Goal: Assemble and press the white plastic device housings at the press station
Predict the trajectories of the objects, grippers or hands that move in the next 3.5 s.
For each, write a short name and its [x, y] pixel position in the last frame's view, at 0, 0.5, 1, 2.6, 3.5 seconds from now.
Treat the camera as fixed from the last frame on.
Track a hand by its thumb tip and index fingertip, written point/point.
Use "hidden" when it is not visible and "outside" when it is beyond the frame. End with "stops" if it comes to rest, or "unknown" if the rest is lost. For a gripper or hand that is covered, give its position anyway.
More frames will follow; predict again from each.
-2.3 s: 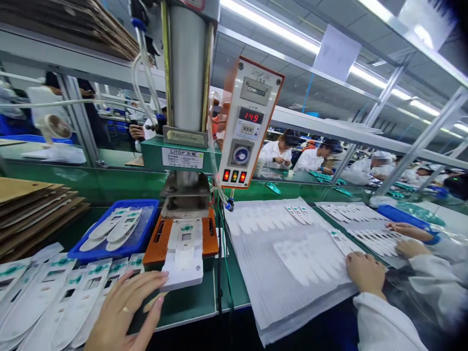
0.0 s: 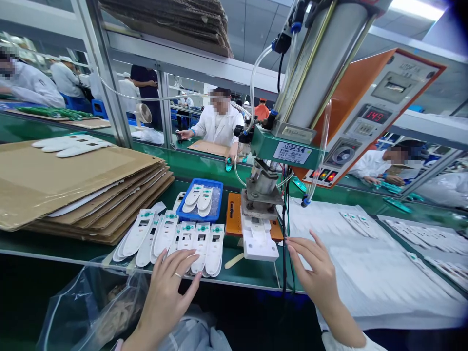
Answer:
white plastic housing with green button: [257, 232] [257, 232] [257, 232] [181, 249] [187, 243]
white plastic housing with green button: hidden hidden [356, 222] [306, 244] [256, 224]
left hand: [195, 272]/[200, 259] [195, 265]/[197, 252] [237, 262]/[244, 247] [178, 275]/[180, 265] [175, 271]/[180, 262]
right hand: [292, 250]/[286, 247] [353, 255]/[351, 257] [371, 235]/[369, 234] [329, 302]/[314, 282] [262, 244]/[255, 242]

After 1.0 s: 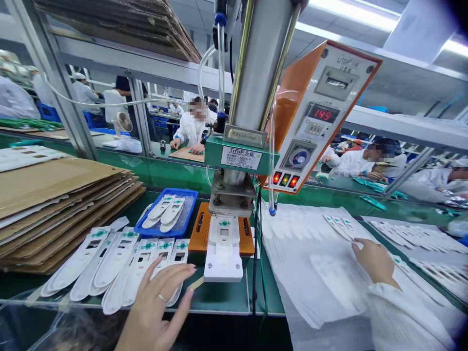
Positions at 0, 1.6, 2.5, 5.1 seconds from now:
white plastic housing with green button: [224, 237] [127, 278] [139, 269] [139, 269]
white plastic housing with green button: [339, 228] [272, 262] [216, 243] [149, 215]
left hand: [188, 292]/[195, 273] [111, 316]/[113, 304] [108, 310]/[115, 298] [153, 220]/[155, 215]
right hand: [354, 242]/[353, 241] [294, 336]/[276, 311] [219, 266]/[212, 265] unknown

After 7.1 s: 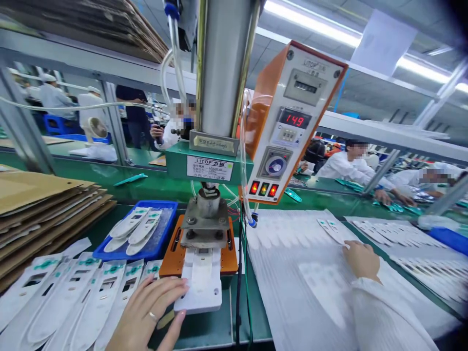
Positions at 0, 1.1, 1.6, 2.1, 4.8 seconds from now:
white plastic housing with green button: [203, 268] [156, 267] [137, 232] [135, 233] [142, 230]
white plastic housing with green button: [333, 232] hidden [255, 273] [208, 257] [197, 260]
left hand: [179, 317]/[187, 290] [131, 314]/[136, 300] [135, 243]/[136, 241] [121, 265]/[129, 254] unknown

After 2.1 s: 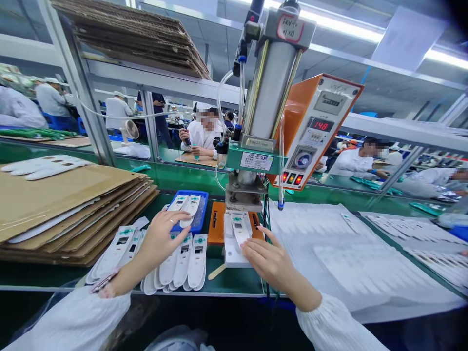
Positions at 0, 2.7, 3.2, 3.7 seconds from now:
white plastic housing with green button: [241, 232] [225, 240] [232, 242] [186, 254]
white plastic housing with green button: hidden [348, 218] [341, 213] [269, 246]

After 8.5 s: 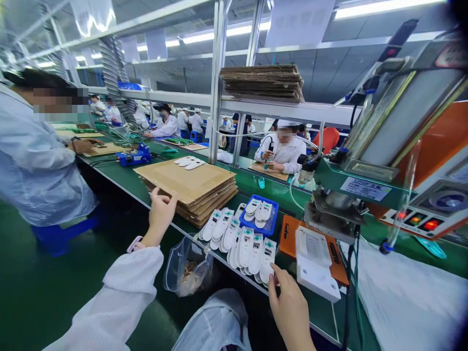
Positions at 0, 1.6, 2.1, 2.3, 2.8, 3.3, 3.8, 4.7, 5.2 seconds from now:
white plastic housing with green button: hidden [240, 247] [244, 278] [245, 285] [246, 286] [247, 285] [243, 291] stops
small blade with beige handle: hidden hidden [311, 267] [309, 270] [306, 289] [312, 292] [304, 295] [285, 266] [297, 276]
left hand: [176, 192]/[167, 187] [250, 231]/[246, 222] [254, 259]/[243, 230] [256, 265]/[241, 234] [254, 265]/[237, 234] [254, 262]/[240, 235] [258, 270]/[242, 230] [257, 266]/[241, 228] [258, 255]/[244, 228]

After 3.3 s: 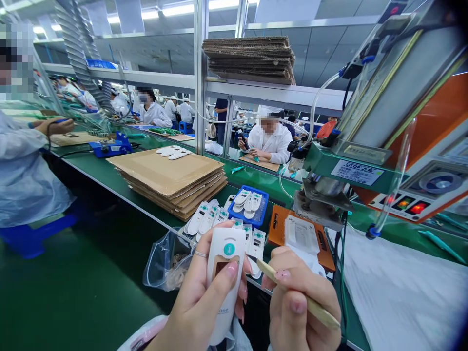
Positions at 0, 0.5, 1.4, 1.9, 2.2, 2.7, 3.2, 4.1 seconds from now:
small blade with beige handle: [295, 292] [286, 293] [268, 260] [280, 271] [276, 277] [269, 267] [236, 279] [270, 288]
left hand: [232, 257]/[221, 227] [237, 266]/[223, 221] [236, 261]/[222, 219] [238, 249]/[226, 219] [233, 253]/[221, 218] [229, 253]/[219, 219] [221, 247]/[216, 219] [225, 251]/[212, 219]
right hand: [296, 298]/[280, 286] [286, 294]/[268, 286] [272, 253]/[259, 258] [285, 273]/[270, 271] [279, 280]/[265, 274] [270, 266]/[257, 268] [244, 295]/[236, 297] [266, 296]/[253, 284]

